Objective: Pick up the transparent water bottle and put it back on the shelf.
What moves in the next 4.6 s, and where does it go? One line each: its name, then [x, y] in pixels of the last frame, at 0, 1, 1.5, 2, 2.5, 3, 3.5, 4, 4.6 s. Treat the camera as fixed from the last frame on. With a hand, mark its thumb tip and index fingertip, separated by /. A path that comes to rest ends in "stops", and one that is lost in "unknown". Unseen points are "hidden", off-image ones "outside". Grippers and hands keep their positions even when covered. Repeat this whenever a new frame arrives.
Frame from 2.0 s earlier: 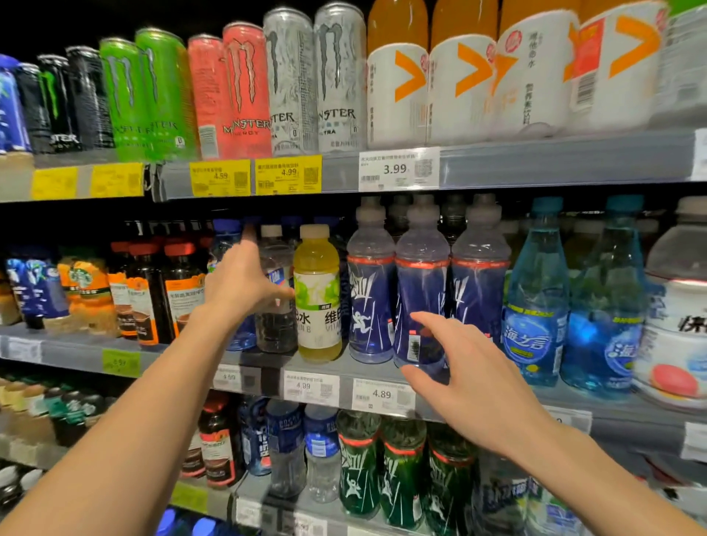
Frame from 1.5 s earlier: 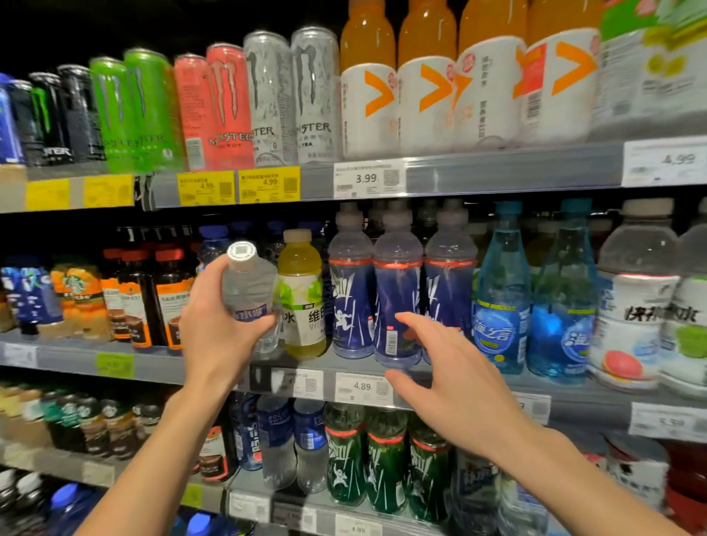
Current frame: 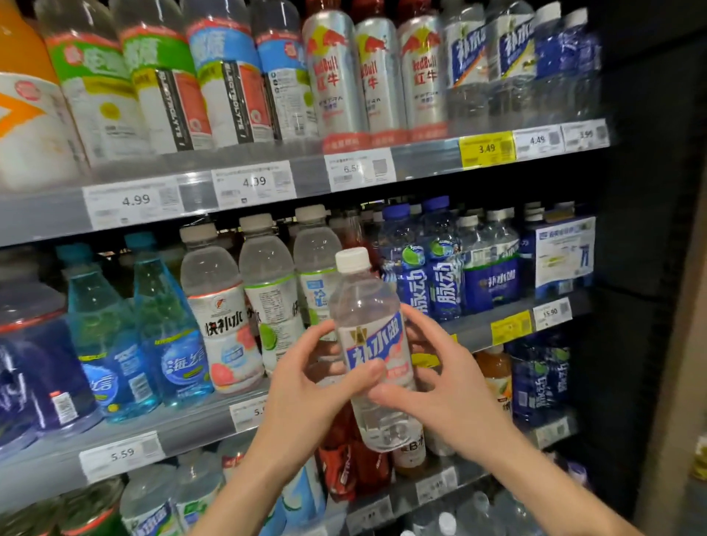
clear water bottle with blue and pink label: [373, 351] [432, 312] [452, 304] [452, 300] [483, 298] [528, 297] [551, 286] [517, 245] [446, 262]
blue Mizone bottle with wide blue cap: [443, 260] [443, 260] [443, 260] [443, 260] [443, 260] [443, 260] [486, 254] [423, 303] [342, 337]
left hand: [390, 374]/[353, 332] [376, 312]/[371, 308] [389, 301]/[377, 276] [395, 254]/[363, 200] [426, 233]/[410, 199] [468, 218]/[450, 190] [500, 241]/[467, 232] [412, 274]/[399, 261] [345, 307]/[335, 285]
right hand: [366, 399]/[385, 307] [404, 354]/[438, 315] [424, 346]/[459, 305] [426, 341]/[459, 298] [453, 339]/[490, 296] [493, 334]/[532, 292] [514, 322]/[555, 285] [483, 279]/[525, 245] [431, 292]/[461, 261]

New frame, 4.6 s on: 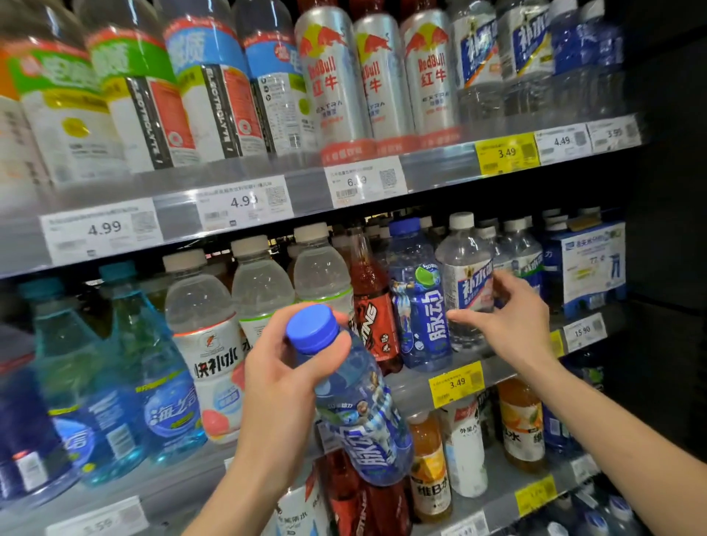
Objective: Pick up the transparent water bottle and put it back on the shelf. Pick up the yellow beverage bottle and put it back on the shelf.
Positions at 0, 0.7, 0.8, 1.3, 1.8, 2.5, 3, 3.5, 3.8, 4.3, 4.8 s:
blue Mizone bottle with wide blue cap: [353, 398] [295, 430] [264, 455] outside outside outside outside outside stops
left hand: [354, 349]/[340, 318] [300, 363]/[289, 322] [264, 375]/[263, 331] outside outside outside outside outside outside outside outside
right hand: [448, 315]/[479, 278] [293, 484]/[308, 372] [251, 505]/[274, 386] outside outside outside outside outside outside outside outside

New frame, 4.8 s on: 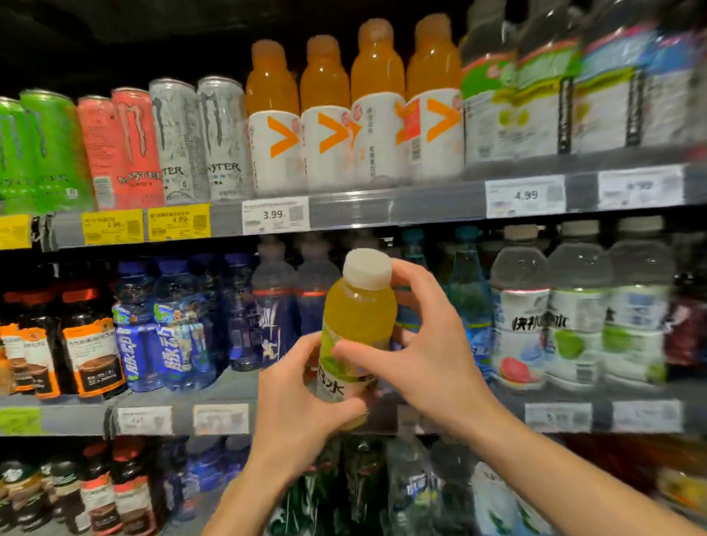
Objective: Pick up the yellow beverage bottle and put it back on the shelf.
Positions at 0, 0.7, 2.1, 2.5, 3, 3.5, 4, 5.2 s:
yellow vitamin drink bottle: [353, 335] [508, 324] [419, 319] [419, 313] stops
tapered light blue drink bottle with teal cap: [412, 254] [412, 254] [327, 361] [332, 381] [341, 393] [388, 443] [453, 528] [491, 528]
left hand: [369, 402]/[353, 347] [450, 285]/[403, 269] [333, 323]/[313, 283] [341, 340]/[323, 303] [349, 344]/[337, 311] [406, 396]/[382, 356] [417, 487]/[419, 477] [437, 472]/[407, 448]
right hand: [333, 348]/[367, 266] [502, 338]/[529, 294] [394, 317]/[420, 303] [410, 324]/[426, 300] [400, 349]/[401, 300] [374, 471]/[382, 401] outside/[445, 481] outside/[487, 502]

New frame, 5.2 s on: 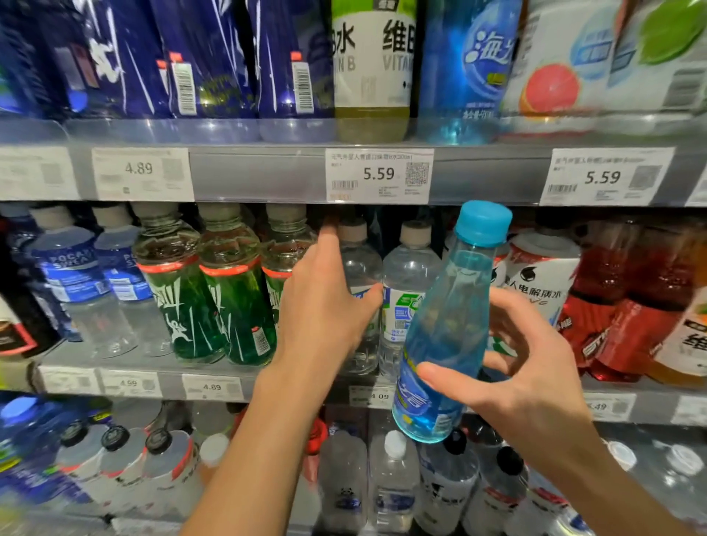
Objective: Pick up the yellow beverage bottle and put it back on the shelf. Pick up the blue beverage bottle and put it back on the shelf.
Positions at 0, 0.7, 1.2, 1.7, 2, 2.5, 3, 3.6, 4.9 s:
tapered light blue drink bottle with teal cap: [447, 326] [427, 301] [348, 298] [348, 294] [353, 290] stops
clear water bottle with blue and green label: [360, 293] [293, 344] [210, 392] [191, 393] [194, 394] [217, 383] [301, 374] [410, 348] outside
left hand: [384, 280]/[344, 249] [346, 364]/[271, 265] [256, 398]/[186, 288] [240, 391]/[167, 285] [247, 393]/[170, 286] [264, 377]/[177, 274] [278, 346]/[265, 273] [400, 417]/[376, 295] outside
right hand: [417, 380]/[447, 302] [394, 347]/[432, 272] [310, 334]/[353, 268] [316, 320]/[369, 255] [326, 313]/[373, 258] [342, 321]/[352, 259] [287, 434]/[309, 337] [396, 444]/[404, 297] outside

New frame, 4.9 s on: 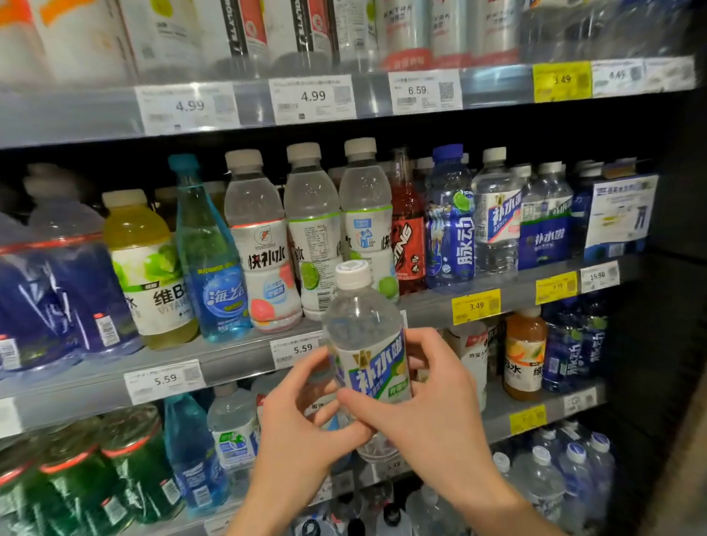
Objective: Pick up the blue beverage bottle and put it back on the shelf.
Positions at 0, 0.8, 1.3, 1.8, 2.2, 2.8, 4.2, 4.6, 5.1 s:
clear water bottle with blue and green label: [368, 359] [455, 337] [482, 355] [559, 372] [585, 373] [624, 381] [538, 352] [526, 351] [528, 353]
orange vitamin drink bottle: [525, 354] [525, 354] [525, 354] [525, 354] [525, 354] [530, 351] [505, 415] [468, 405] [430, 416]
left hand: [372, 432]/[352, 358] [472, 389]/[456, 333] [509, 414]/[478, 345] [523, 380]/[506, 342] [555, 333]/[538, 323] [587, 320]/[570, 299] [544, 430]/[520, 379] [504, 409]/[480, 369] [462, 408]/[432, 368]
right hand: [335, 408]/[376, 352] [448, 363]/[479, 326] [472, 384]/[500, 345] [545, 382]/[586, 360] [569, 381]/[609, 362] [606, 381]/[650, 370] [524, 359]/[559, 346] [513, 355]/[553, 346] [459, 406]/[453, 375]

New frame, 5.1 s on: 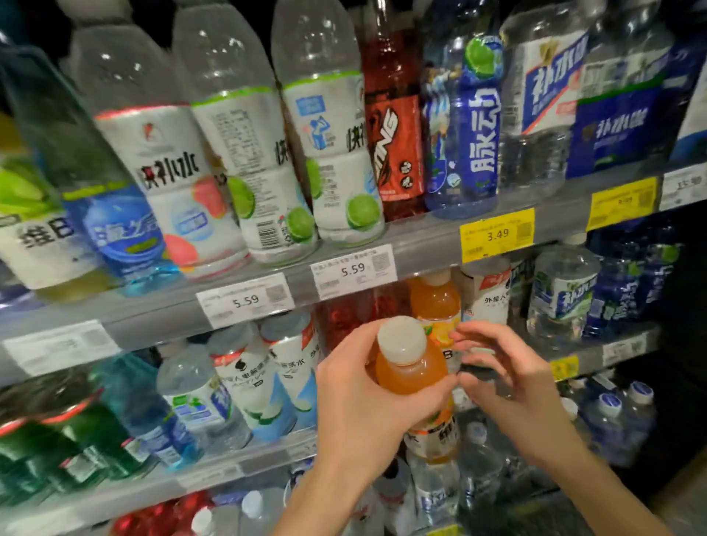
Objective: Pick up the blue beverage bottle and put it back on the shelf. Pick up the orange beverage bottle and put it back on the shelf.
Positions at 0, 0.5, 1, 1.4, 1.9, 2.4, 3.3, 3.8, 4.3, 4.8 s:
orange vitamin drink bottle: [416, 389] outside outside outside outside [274, 455] [340, 455] [95, 447] hidden outside
left hand: [461, 383]/[420, 327] [264, 525]/[223, 420] outside outside outside/[123, 521] [322, 487]/[282, 422] [375, 494]/[350, 419] [236, 484]/[197, 387] [22, 288]/[18, 271] [156, 63]/outside
right hand: [459, 374]/[453, 331] outside/[217, 468] outside outside outside/[82, 495] [268, 435]/[300, 375] [321, 452]/[335, 377] [86, 422]/[168, 309] outside/[60, 121] [116, 105]/[218, 43]

